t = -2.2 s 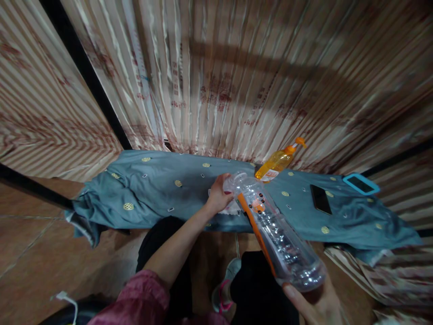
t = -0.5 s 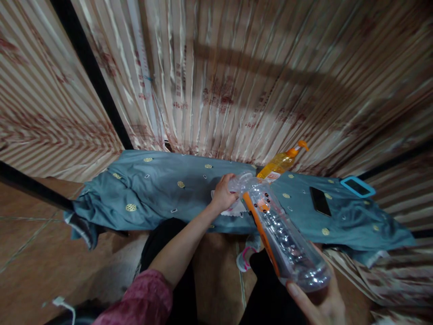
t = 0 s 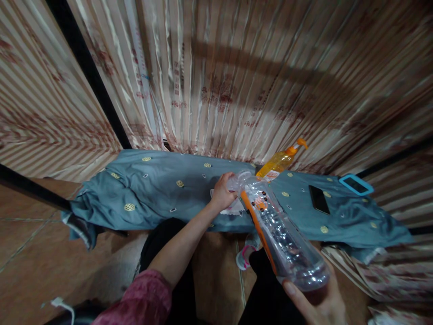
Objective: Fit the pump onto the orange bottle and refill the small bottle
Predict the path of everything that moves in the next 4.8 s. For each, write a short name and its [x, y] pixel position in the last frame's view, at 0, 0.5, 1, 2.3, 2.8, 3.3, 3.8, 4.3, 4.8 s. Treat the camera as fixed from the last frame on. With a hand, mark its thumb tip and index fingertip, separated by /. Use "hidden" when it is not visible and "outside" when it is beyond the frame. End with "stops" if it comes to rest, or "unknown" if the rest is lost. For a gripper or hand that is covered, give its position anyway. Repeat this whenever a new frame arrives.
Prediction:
right hand: [284, 270]/[306, 249] [285, 271]/[313, 247] [286, 271]/[311, 254] [286, 270]/[311, 249] [287, 269]/[314, 248] stops

